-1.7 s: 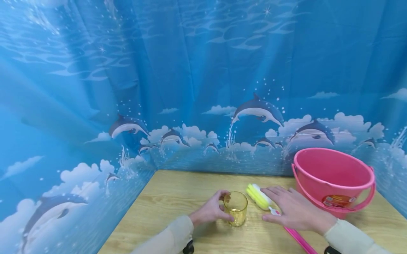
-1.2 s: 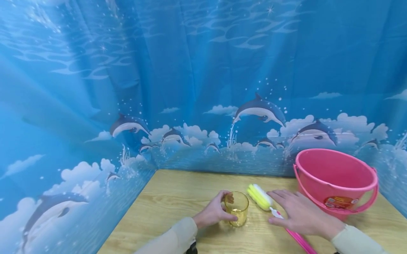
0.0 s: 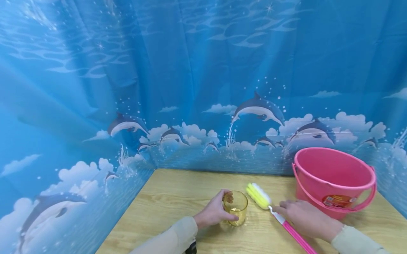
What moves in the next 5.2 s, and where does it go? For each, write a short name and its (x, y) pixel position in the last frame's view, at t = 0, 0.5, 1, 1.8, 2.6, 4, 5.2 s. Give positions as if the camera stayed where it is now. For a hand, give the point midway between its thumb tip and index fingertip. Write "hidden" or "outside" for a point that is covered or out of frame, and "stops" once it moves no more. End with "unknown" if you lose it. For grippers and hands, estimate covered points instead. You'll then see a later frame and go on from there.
sponge brush with pink handle: (279, 217) (279, 217) (277, 216) (273, 217) (268, 210) (256, 190) (241, 186)
right hand: (279, 214) (280, 221) (280, 225) (275, 227) (268, 214) (254, 194) (238, 188)

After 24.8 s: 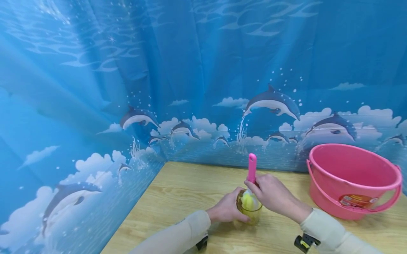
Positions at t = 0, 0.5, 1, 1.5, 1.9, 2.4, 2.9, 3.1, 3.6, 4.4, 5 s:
sponge brush with pink handle: (251, 182) (255, 181) (257, 175) (256, 178) (257, 174) (255, 178) (257, 179) (258, 179) (258, 180) (256, 182) (255, 183)
right hand: (248, 187) (250, 187) (251, 177) (250, 179) (251, 174) (247, 178) (250, 179) (251, 179) (251, 181) (251, 187) (251, 187)

